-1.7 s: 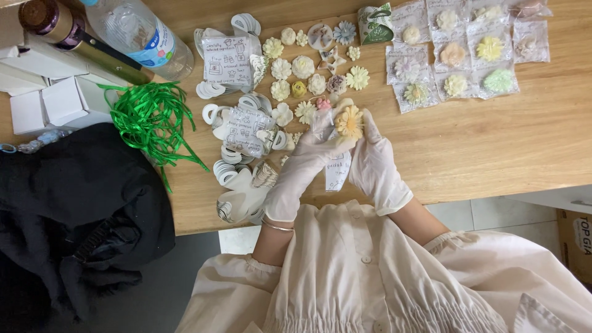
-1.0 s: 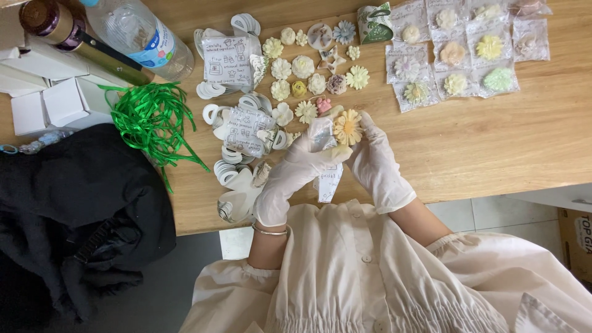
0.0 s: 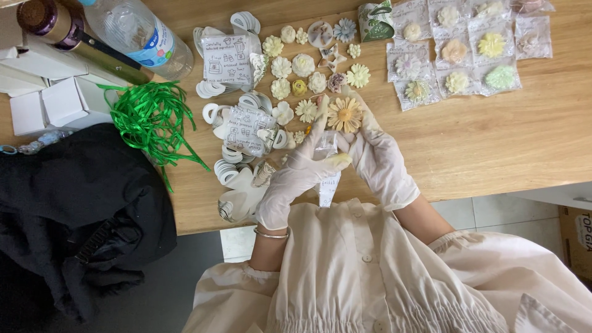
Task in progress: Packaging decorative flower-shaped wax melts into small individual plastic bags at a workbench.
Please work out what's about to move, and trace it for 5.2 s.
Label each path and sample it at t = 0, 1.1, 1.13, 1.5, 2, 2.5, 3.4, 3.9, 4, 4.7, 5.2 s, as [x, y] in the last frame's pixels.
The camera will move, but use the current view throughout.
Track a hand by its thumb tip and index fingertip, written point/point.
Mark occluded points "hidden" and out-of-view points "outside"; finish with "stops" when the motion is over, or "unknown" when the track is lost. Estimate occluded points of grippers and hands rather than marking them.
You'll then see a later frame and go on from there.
peach daisy-shaped wax melt: [345, 115] [349, 117] [350, 116] [358, 107] [364, 111] [370, 116] [367, 114] [370, 113] [370, 113] [367, 117] [366, 119]
small printed plastic bag: [327, 165] [334, 168] [334, 168] [337, 166] [341, 169] [342, 172] [340, 171] stops
left hand: [347, 163]/[324, 105] [356, 172]/[327, 96] [356, 171]/[328, 97] [356, 174]/[334, 117] [360, 181]/[343, 118] [365, 182]/[353, 116] [360, 180]/[348, 121] [358, 173]/[350, 114] [359, 175]/[352, 114] [359, 174]/[348, 115] [358, 171]/[344, 116]
right hand: [366, 117]/[349, 94] [368, 128]/[355, 91] [370, 125]/[354, 90] [391, 105]/[359, 86] [390, 107]/[368, 88] [396, 106]/[358, 97] [396, 108]/[369, 96] [400, 105]/[368, 93] [399, 103]/[367, 96] [389, 109]/[369, 101] [392, 104]/[365, 94]

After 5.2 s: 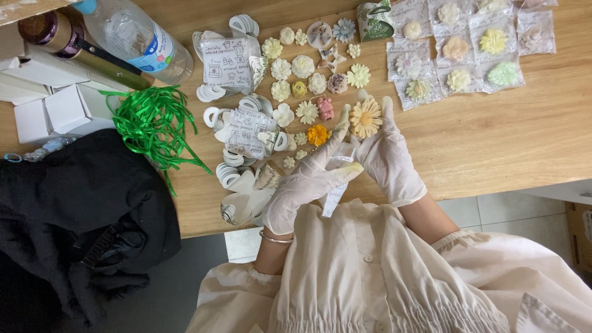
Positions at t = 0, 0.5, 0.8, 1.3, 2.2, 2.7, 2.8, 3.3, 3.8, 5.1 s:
peach daisy-shaped wax melt: [365, 118] [361, 115] [353, 117] [351, 118] [341, 118] [359, 113] [356, 120] [346, 157] [344, 141] [337, 137]
small printed plastic bag: [338, 171] [336, 168] [334, 167] [337, 165] [337, 164] [333, 151] [333, 151] [343, 158] [342, 145] [333, 137]
left hand: [358, 171]/[344, 116] [355, 170]/[340, 117] [351, 168]/[332, 120] [354, 168]/[335, 122] [352, 169]/[323, 126] [350, 172]/[318, 93] [348, 174]/[314, 86] [355, 184]/[341, 92] [377, 167]/[334, 78] [331, 144]/[332, 132]
right hand: [391, 103]/[364, 93] [390, 107]/[363, 95] [382, 112]/[361, 101] [377, 124]/[364, 113] [367, 109]/[346, 109] [381, 106]/[372, 108] [375, 108]/[368, 112] [351, 142]/[348, 137] [345, 142]/[348, 138] [354, 140]/[354, 132]

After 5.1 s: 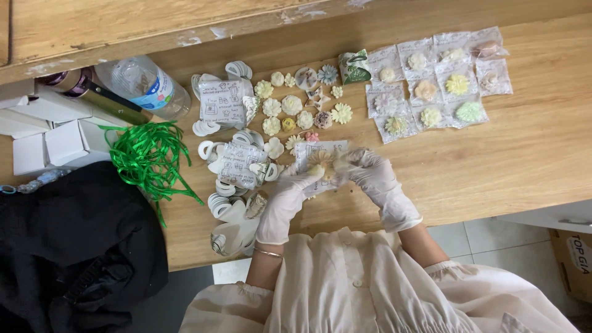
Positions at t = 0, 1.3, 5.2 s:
peach daisy-shaped wax melt: [325, 165] [332, 167] [485, 107]
small printed plastic bag: [321, 165] [334, 164] [487, 107]
left hand: [318, 171]/[319, 160] [344, 187]/[309, 128] outside
right hand: [341, 167]/[341, 160] [359, 169]/[358, 140] [409, 122]/[401, 119]

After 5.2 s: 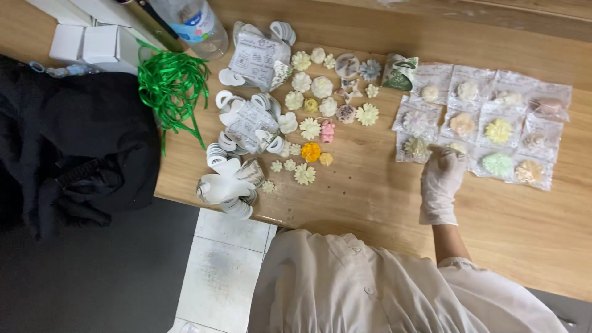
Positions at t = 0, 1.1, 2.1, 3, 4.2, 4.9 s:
small printed plastic bag: hidden [263, 63] [317, 127] [348, 130] [344, 141] [371, 143]
left hand: [265, 323]/[257, 323] [261, 78]/[238, 67] [296, 132]/[298, 107] [341, 142]/[351, 134] [324, 140]/[345, 131] [340, 156]/[328, 125]
right hand: [436, 152]/[430, 146] [363, 201]/[358, 189] [353, 132]/[365, 102] [363, 152]/[382, 125] [364, 155]/[361, 151] [375, 161]/[377, 154]

